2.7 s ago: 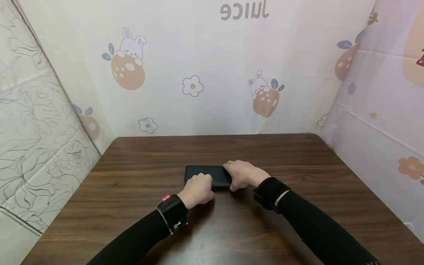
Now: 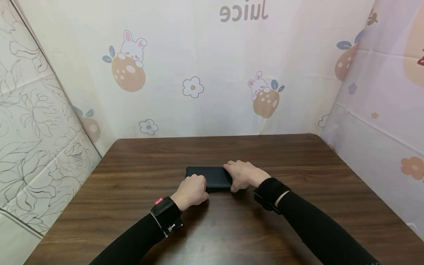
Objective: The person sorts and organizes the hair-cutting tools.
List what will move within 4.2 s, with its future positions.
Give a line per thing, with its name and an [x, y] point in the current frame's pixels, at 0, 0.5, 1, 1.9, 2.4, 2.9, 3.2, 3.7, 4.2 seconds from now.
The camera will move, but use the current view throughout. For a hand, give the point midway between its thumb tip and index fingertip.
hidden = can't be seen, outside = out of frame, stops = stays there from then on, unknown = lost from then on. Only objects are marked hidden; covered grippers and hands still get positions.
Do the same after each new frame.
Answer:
left hand: [209, 195] [210, 196] [209, 195] [205, 195] [202, 195] [200, 196] [199, 195] [199, 195] [194, 195]

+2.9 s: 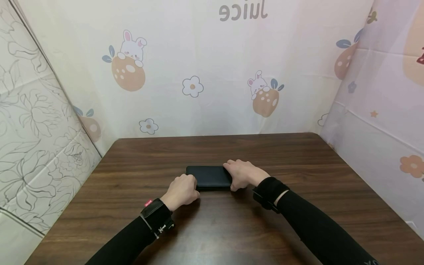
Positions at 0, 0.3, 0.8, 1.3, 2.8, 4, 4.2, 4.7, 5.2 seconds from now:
left hand: [200, 195] [199, 195] [199, 195] [194, 194] [190, 191] [188, 185] [188, 183] [185, 183] [185, 180]

